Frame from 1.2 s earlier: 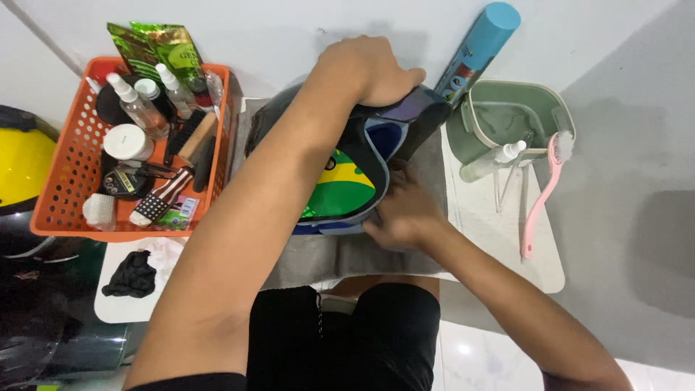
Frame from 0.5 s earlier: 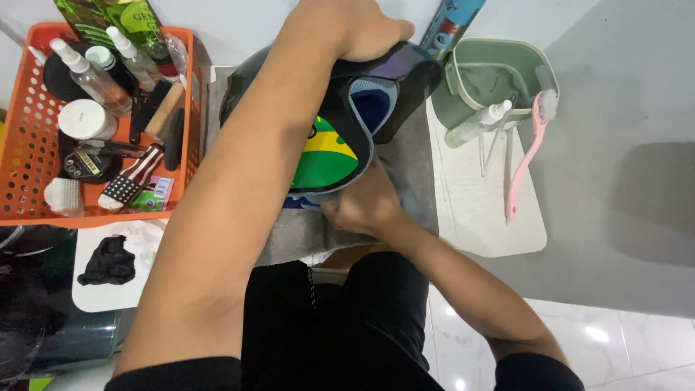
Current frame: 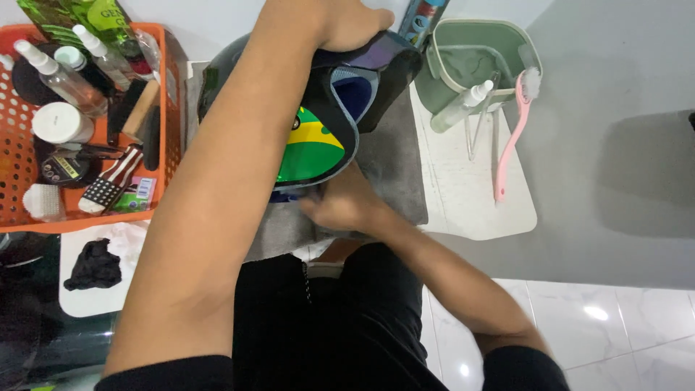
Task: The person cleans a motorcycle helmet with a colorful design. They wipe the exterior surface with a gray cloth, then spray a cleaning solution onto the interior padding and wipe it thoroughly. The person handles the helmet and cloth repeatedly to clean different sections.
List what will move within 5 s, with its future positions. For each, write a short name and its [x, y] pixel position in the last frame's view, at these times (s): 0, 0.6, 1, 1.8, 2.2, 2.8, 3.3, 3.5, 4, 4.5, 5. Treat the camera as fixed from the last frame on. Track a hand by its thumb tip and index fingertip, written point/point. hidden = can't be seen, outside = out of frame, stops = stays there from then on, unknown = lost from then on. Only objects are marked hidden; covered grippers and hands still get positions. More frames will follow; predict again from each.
colorful motorcycle helmet: [307, 112] [306, 123] [313, 123] [305, 121] [303, 123] [298, 117] [289, 118] [298, 123] [294, 118] stops
gray wiping cloth: [380, 182] [393, 127] [397, 165] [390, 157] [390, 179] stops
small clear toothbrush: [478, 133] [478, 133] [478, 133] [478, 133] [478, 133] [489, 128] [339, 222] [334, 229] [328, 224] [330, 214] [337, 221]
left hand: [382, 12]/[351, 19] [374, 20]/[330, 13] [379, 15]/[335, 14] [367, 4]/[326, 12] [362, 4]/[321, 11] outside outside/[297, 1] outside/[281, 14] outside/[279, 5] outside/[278, 8] outside/[279, 4]
right hand: [312, 197]/[300, 166] [353, 171]/[343, 143] [330, 204]/[327, 164] [391, 177]/[409, 134] [408, 175]/[423, 141] [483, 136]/[500, 113] [360, 255]/[353, 225] [348, 257]/[339, 223] [338, 244]/[330, 213] [345, 247]/[327, 206] [348, 253]/[338, 212]

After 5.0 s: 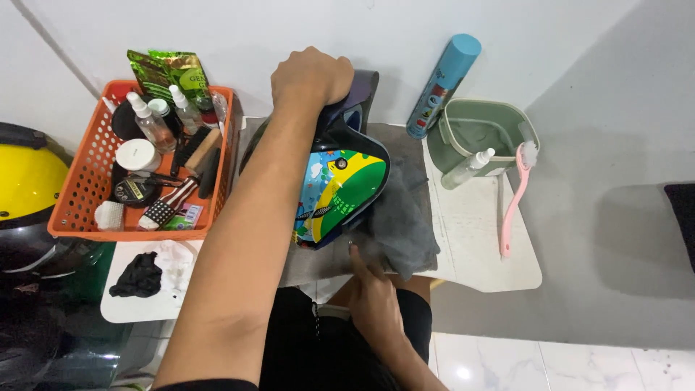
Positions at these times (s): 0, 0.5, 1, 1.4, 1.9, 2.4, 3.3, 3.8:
small clear toothbrush: [353, 251] [348, 240] [346, 241] [347, 241] [347, 239] [344, 240] [351, 248] [433, 202]
right hand: [359, 285]/[352, 247] [361, 282]/[351, 250] [355, 276]/[346, 239] [354, 275]/[347, 239] [350, 260]/[346, 229] [350, 269]/[339, 238] [362, 287]/[355, 251] [417, 233]/[437, 213]

